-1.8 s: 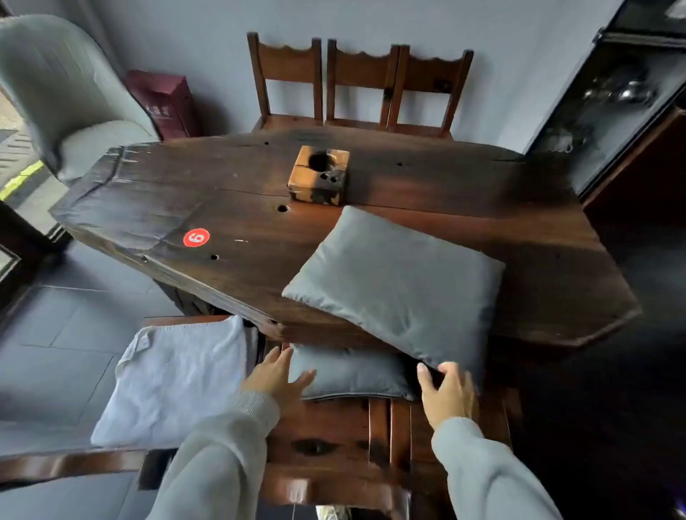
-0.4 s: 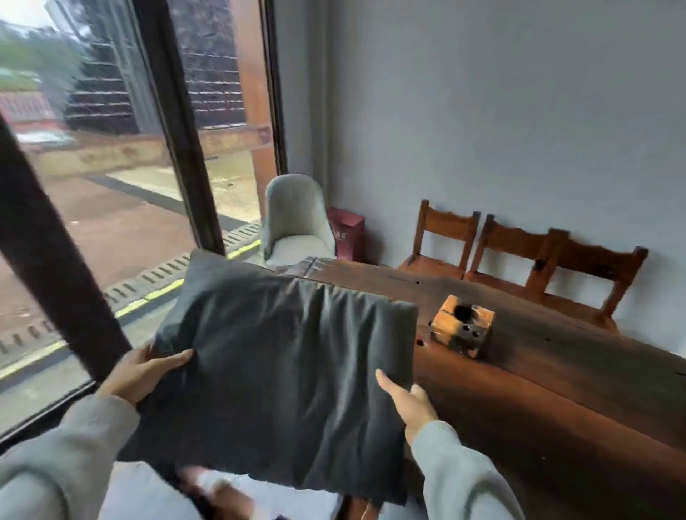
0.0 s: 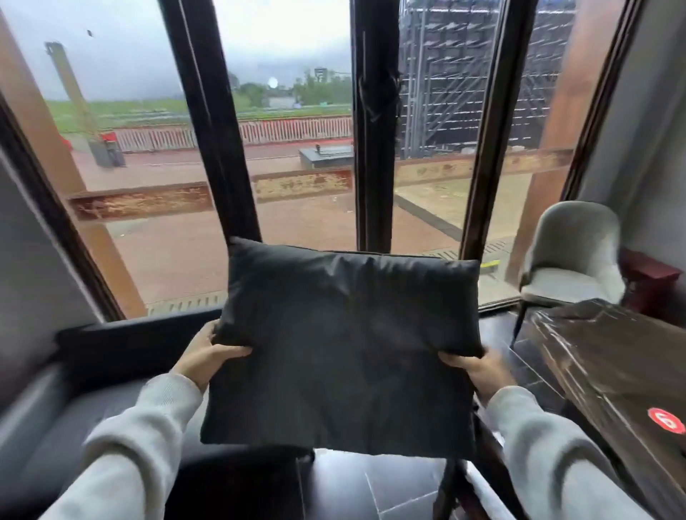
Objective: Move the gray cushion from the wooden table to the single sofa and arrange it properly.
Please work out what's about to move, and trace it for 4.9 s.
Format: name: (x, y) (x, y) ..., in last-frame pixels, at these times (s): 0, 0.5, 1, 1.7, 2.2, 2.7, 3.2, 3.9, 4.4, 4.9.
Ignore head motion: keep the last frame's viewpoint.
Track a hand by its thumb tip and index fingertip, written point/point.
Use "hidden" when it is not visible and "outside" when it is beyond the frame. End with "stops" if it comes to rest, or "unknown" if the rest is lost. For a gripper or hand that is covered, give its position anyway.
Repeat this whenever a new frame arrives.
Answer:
large gray cushion: (345, 352) (173, 323) (165, 297) (210, 316) (215, 325) (220, 334) stops
left hand: (252, 357)/(242, 327) (83, 366)/(64, 331) (99, 316)/(91, 305) (171, 323)/(168, 319) (177, 331)/(173, 332) (213, 286)/(210, 278) (321, 250)/(326, 227) outside outside outside
right hand: (436, 363)/(448, 351) (254, 325)/(266, 304) (218, 291)/(239, 280) (248, 316)/(257, 308) (246, 322)/(258, 321) (245, 280)/(262, 268) (342, 257)/(378, 245) outside outside outside

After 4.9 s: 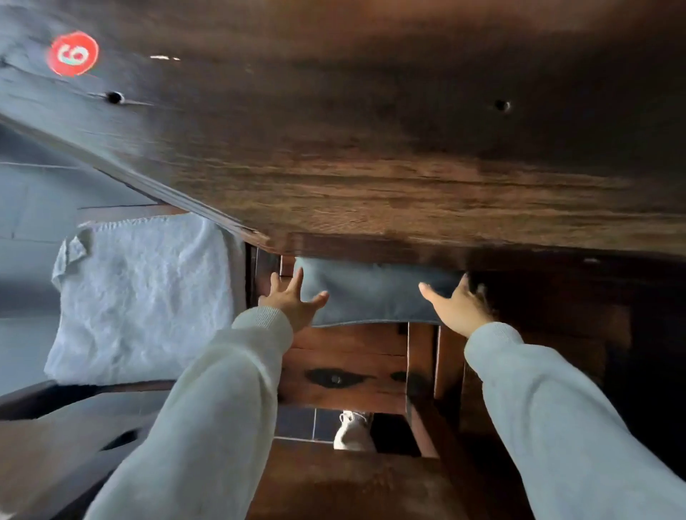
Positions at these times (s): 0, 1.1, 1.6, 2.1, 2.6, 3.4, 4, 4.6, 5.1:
small narrow gray cushion: (373, 292) outside hidden hidden hidden outside outside outside outside
right hand: (422, 283)/(471, 273) outside/(204, 176) unknown

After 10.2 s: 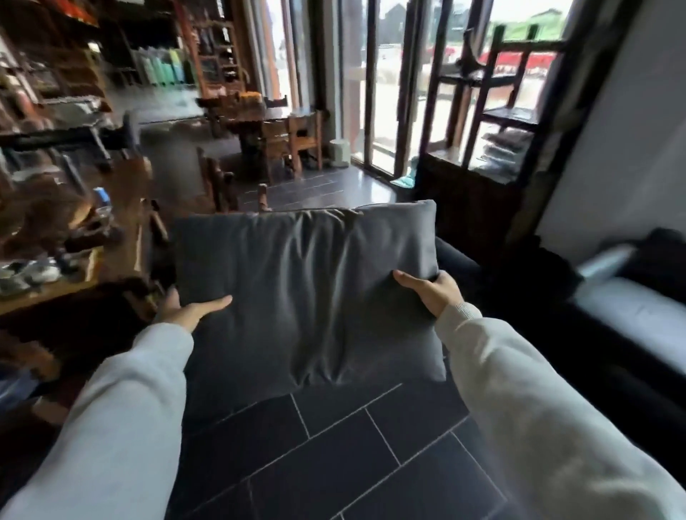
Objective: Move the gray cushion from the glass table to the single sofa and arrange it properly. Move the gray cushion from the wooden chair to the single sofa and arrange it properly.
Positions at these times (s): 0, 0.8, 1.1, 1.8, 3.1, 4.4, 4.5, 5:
large gray cushion: (311, 300) outside outside outside outside hidden hidden hidden
left hand: (231, 299)/(195, 287) (624, 237)/(606, 224) (670, 238)/(652, 227) outside/(676, 203) (666, 258)/(649, 247) (534, 143)/(505, 139) (499, 149)/(469, 145) (359, 195)/(324, 201)
right hand: (391, 274)/(410, 277) outside outside outside outside (548, 142)/(542, 138) (511, 146)/(501, 142) (375, 180)/(361, 171)

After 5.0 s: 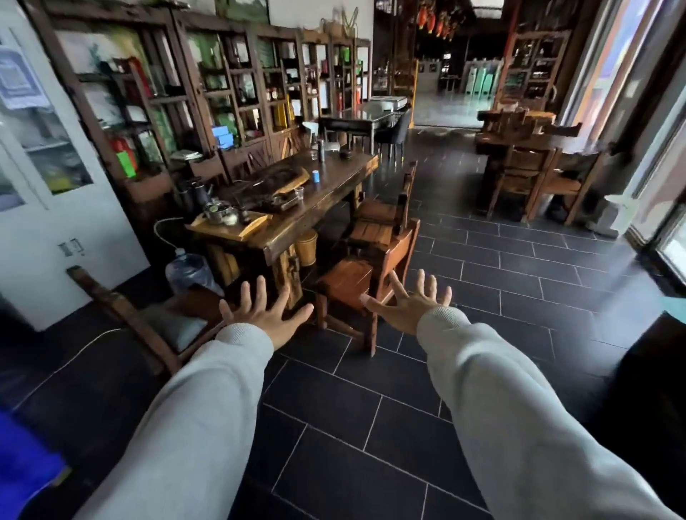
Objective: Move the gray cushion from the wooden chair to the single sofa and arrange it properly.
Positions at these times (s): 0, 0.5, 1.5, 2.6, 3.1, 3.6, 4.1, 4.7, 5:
small narrow gray cushion: (171, 325) (171, 325) (171, 325) (153, 295) (111, 232) outside outside hidden hidden
left hand: (311, 305)/(287, 283) (248, 257)/(225, 254) (170, 273)/(153, 283) (165, 286)/(152, 299) (105, 223)/(98, 239) outside outside unknown
right hand: (360, 297)/(390, 269) (280, 246)/(298, 234) (179, 266)/(190, 261) (169, 291)/(166, 289) (113, 221)/(103, 221) outside outside unknown

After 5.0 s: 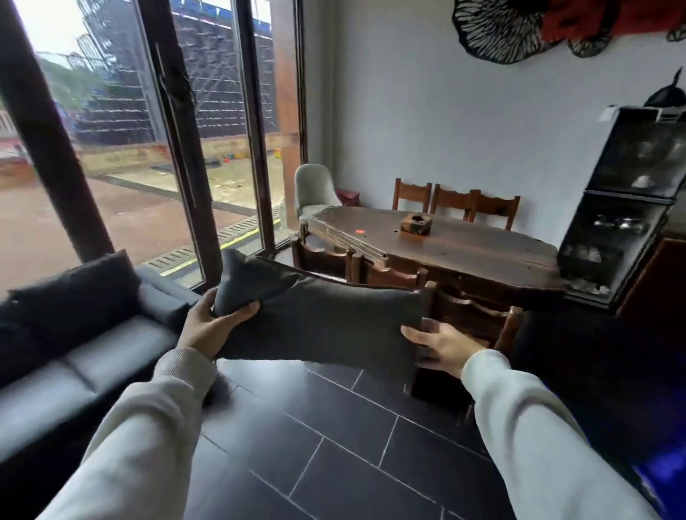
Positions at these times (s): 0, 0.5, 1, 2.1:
small narrow gray cushion: (319, 322) (133, 276) outside outside
left hand: (259, 305)/(243, 294) (70, 290)/(48, 279) outside outside
right hand: (398, 329)/(400, 324) (192, 265)/(202, 252) (44, 266)/(36, 254) outside

